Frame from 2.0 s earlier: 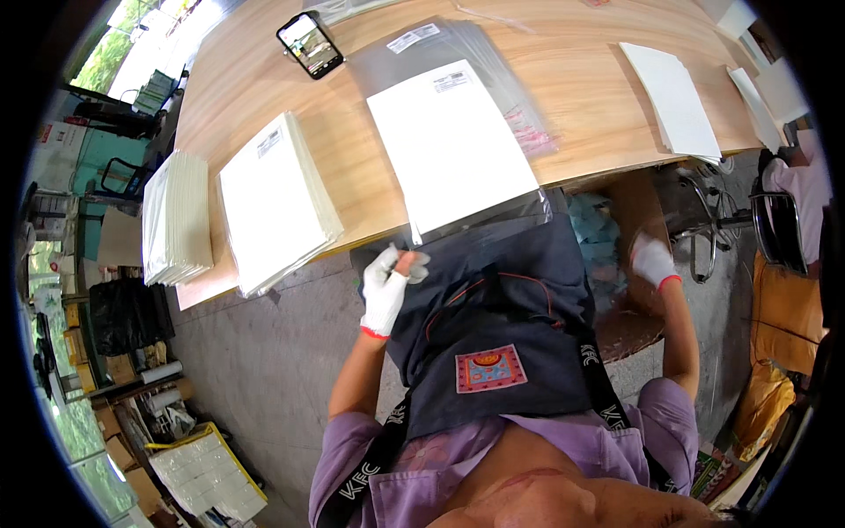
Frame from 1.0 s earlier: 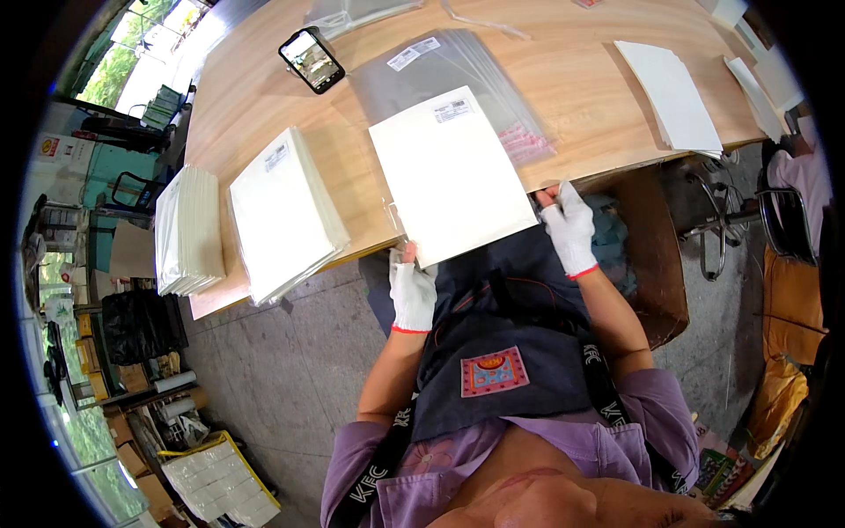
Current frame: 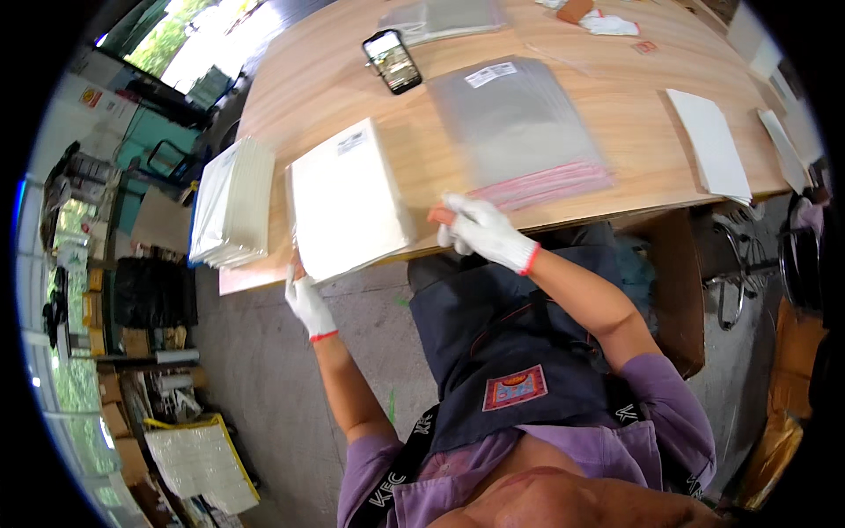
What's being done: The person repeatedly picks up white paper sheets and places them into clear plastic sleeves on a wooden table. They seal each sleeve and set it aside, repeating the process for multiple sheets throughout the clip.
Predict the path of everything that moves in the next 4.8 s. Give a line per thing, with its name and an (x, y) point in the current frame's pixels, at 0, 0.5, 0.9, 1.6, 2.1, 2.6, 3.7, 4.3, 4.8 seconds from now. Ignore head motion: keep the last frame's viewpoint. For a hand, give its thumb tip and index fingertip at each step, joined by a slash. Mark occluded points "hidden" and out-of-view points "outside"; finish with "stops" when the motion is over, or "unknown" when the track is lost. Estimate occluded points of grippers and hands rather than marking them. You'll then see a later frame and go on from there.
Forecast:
white paper sheet: (709, 143) (709, 143) (708, 139) (607, 223) (584, 199) (574, 199) (549, 168) (533, 159) (532, 161)
clear plastic sleeve with label: (518, 132) (518, 132) (518, 132) (511, 125) (504, 128) (509, 140) (551, 175) (536, 167) (535, 168)
left hand: (302, 270)/(295, 249) (358, 265)/(338, 234) (411, 248)/(409, 221) (482, 186)/(489, 169) (487, 194)/(495, 178) (491, 197)/(447, 166) (533, 276)/(538, 271) (503, 257)/(510, 263) (502, 260)/(509, 268)
right hand: (444, 214)/(438, 223) (717, 198)/(711, 196) (739, 180)/(728, 183) (682, 225)/(663, 207) (640, 228)/(631, 214) (632, 239)/(620, 224) (566, 290)/(546, 268) (539, 242)/(533, 223) (513, 272)/(521, 261)

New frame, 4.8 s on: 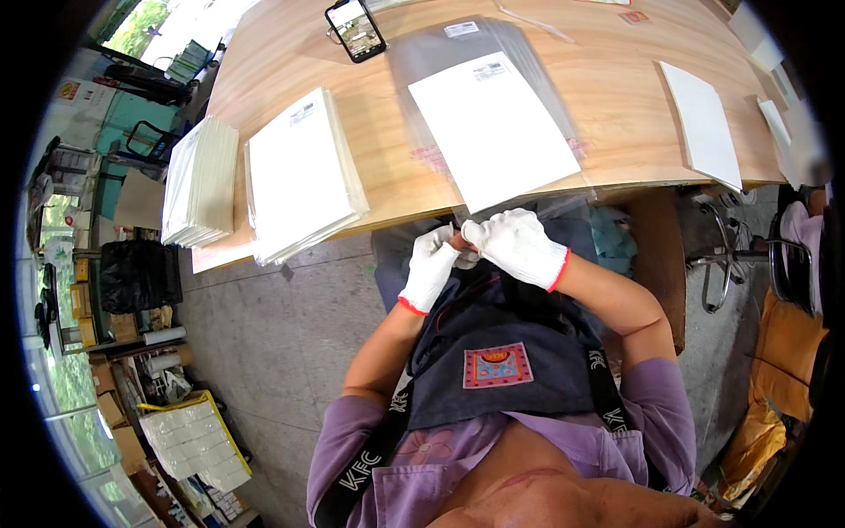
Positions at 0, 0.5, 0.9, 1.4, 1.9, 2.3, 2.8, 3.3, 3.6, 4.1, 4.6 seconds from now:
white paper sheet: (492, 129) (490, 142) (483, 139) (485, 160) (382, 155) (298, 169) stops
clear plastic sleeve with label: (495, 137) (492, 149) (484, 143) (485, 161) (381, 155) (298, 169) stops
white paper sheet: (702, 124) (702, 124) (702, 124) (702, 124) (702, 124) (702, 124) (702, 124) (708, 125) (711, 114) (539, 197) (557, 173)
left hand: (463, 232)/(472, 241) (444, 248)/(448, 248) (464, 242)/(469, 233) (419, 223)/(423, 213) (330, 242)/(339, 240) (258, 243)/(260, 226) (293, 282)/(280, 268) (447, 183)/(448, 154) (476, 165)/(477, 142) (428, 137)/(437, 118) (449, 141)/(468, 126)
right hand: (474, 245)/(483, 235) (653, 278)/(657, 276) (564, 203)/(570, 192) (577, 193)/(581, 199) (480, 192)/(475, 198) (351, 197)/(365, 211) (698, 188)/(695, 179) (734, 175)/(726, 169) (732, 156)/(730, 152) (628, 198)/(609, 194) (623, 218)/(611, 205)

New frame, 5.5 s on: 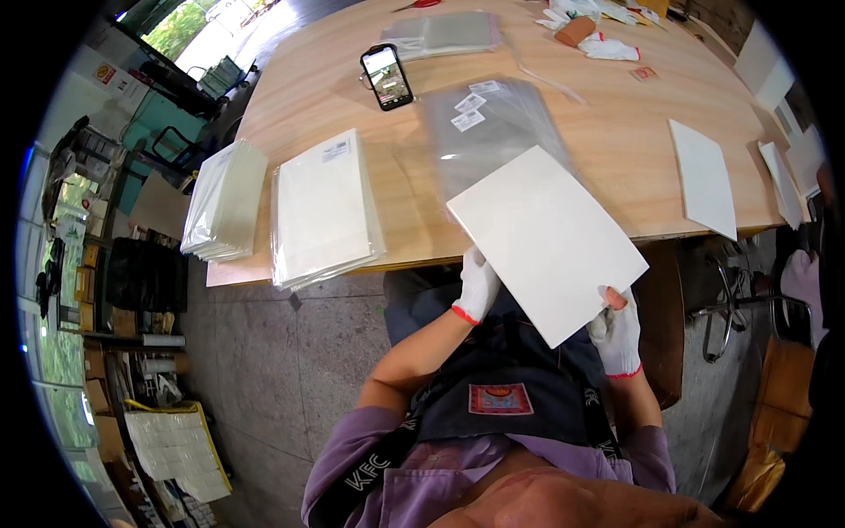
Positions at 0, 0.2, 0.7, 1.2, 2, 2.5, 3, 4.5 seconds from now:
white paper sheet: (548, 243) (535, 240) (498, 186) (493, 187) (494, 196) (492, 200) (487, 212) (324, 206)
clear plastic sleeve with label: (499, 182) (520, 206) (500, 192) (495, 194) (496, 205) (492, 203) (487, 213) (324, 206)
left hand: (500, 246)/(506, 238) (510, 296)/(518, 288) (482, 282)/(491, 281) (463, 282)/(475, 289) (447, 290)/(453, 294) (459, 288)/(460, 280) (437, 272)/(440, 267) (472, 251)/(475, 223)
right hand: (612, 290)/(599, 273) (581, 294)/(575, 287) (516, 279)/(507, 263) (492, 290)/(498, 282) (654, 326)/(658, 323) (558, 257)/(563, 253) (574, 247)/(573, 259) (729, 229)/(716, 228)

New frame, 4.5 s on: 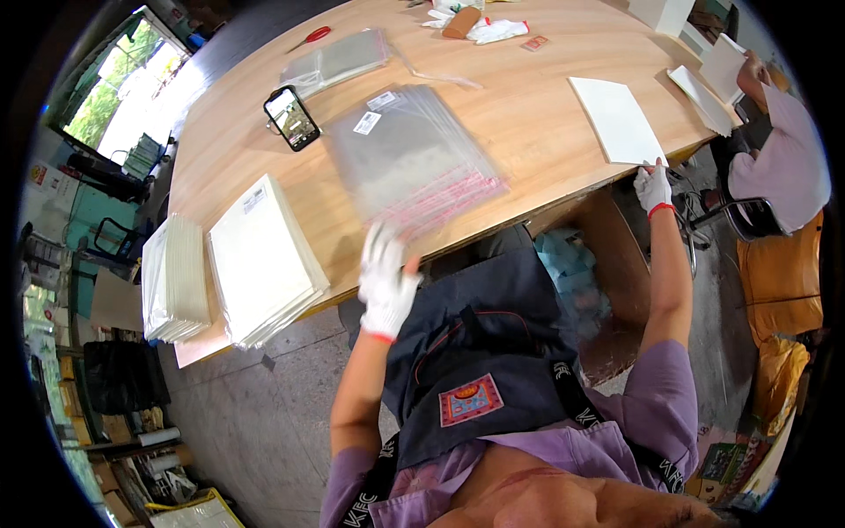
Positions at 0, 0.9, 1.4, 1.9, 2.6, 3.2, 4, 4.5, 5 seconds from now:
white paper sheet: (618, 121) (538, 202) (526, 215) (514, 247) (504, 230) (478, 222) (439, 188) (442, 188) (443, 198)
clear plastic sleeve with label: (413, 161) (405, 155) (407, 157) (414, 161) (424, 177) (469, 206) (443, 195) (446, 195) (447, 206)
left hand: (412, 260)/(407, 232) (425, 215)/(427, 198) (412, 218)/(414, 205) (413, 217)/(425, 200) (440, 234)/(393, 220) (475, 290)/(480, 281) (426, 288)/(437, 289) (426, 292)/(435, 293) (407, 302)/(409, 294)
right hand: (661, 160)/(647, 164) (620, 199)/(604, 194) (595, 225)/(580, 218) (592, 241)/(575, 235) (574, 257)/(560, 242) (532, 268)/(521, 261) (465, 264)/(453, 249) (447, 294)/(450, 285) (606, 276)/(608, 266)

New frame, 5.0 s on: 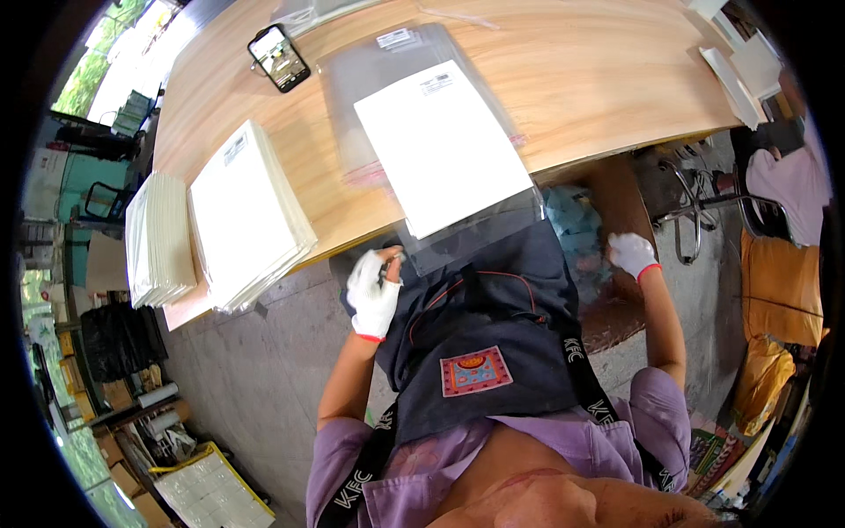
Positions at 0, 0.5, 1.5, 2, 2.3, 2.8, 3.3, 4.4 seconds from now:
white paper sheet: (441, 147) (438, 157) (255, 198) (239, 219) stops
clear plastic sleeve with label: (445, 156) (439, 160) (255, 198) (239, 219) stops
stack of white paper sheets: (731, 87) (731, 87) (731, 87) (731, 87) (731, 87) (731, 87) (731, 87) (636, 61)
left hand: (398, 261)/(399, 252) (417, 256)/(418, 248) (217, 295)/(214, 270) (205, 335)/(177, 321) (336, 275)/(322, 253) (607, 170)/(619, 128) (606, 160)/(622, 125) (558, 231)/(570, 208)
right hand: (611, 242)/(615, 232) (518, 208)/(528, 203) (346, 213)/(349, 221) (396, 195)/(386, 208) (590, 168)/(575, 170) (727, 156)/(724, 153) (745, 130)/(739, 129) (660, 123)/(649, 119)

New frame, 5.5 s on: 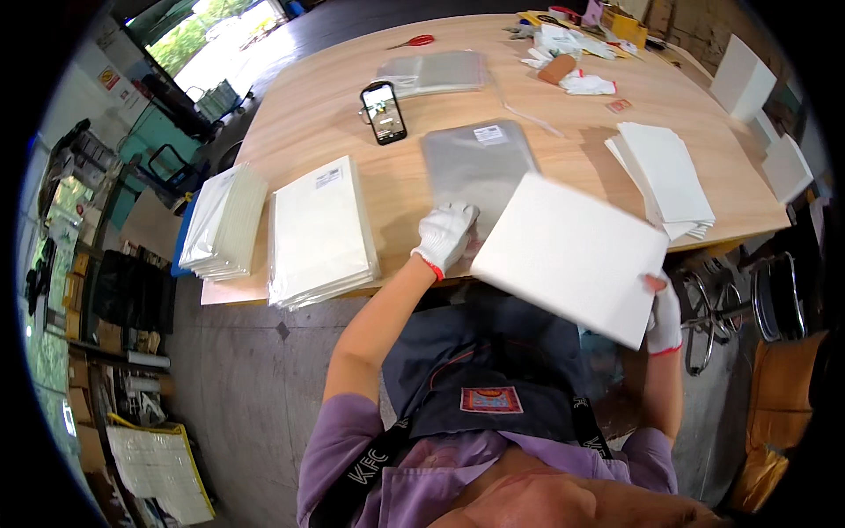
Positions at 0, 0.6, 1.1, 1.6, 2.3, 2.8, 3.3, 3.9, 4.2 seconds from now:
white paper sheet: (570, 257) (554, 261) (540, 265) (519, 265) (493, 216) (485, 220) (484, 229) (481, 236) (480, 239)
clear plastic sleeve with label: (478, 178) (484, 180) (493, 199) (510, 240) (495, 223) (487, 227) (487, 236) (481, 239) (480, 240)
left hand: (467, 229)/(471, 219) (463, 234)/(483, 221) (484, 255)/(464, 232) (505, 315)/(509, 309) (465, 303)/(473, 309) (458, 309)/(467, 314) (443, 318)/(449, 323) (444, 311)/(443, 305) (424, 293)/(428, 289)
right hand: (648, 271)/(639, 256) (602, 299)/(592, 285) (598, 303)/(588, 286) (557, 317)/(548, 311) (513, 279)/(505, 264) (474, 320)/(479, 310) (643, 334)/(645, 332) (540, 282)/(550, 279) (559, 268)/(561, 269)

